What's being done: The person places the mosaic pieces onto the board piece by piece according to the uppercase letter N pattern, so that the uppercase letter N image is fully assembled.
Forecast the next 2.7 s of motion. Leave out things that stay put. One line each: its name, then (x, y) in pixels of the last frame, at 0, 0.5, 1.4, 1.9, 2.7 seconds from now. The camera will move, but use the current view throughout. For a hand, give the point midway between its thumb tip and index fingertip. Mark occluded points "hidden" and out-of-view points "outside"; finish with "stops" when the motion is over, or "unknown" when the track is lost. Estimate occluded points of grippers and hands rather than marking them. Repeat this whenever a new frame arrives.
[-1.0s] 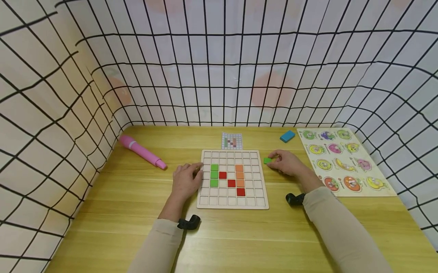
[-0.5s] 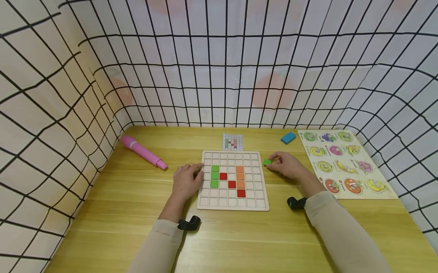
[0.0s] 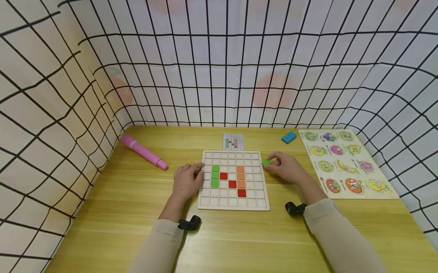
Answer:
green square mosaic tile: (266, 162) (259, 167) (241, 182) (230, 185) (215, 191)
right hand: (269, 163) (262, 169) (243, 185) (233, 187) (219, 193)

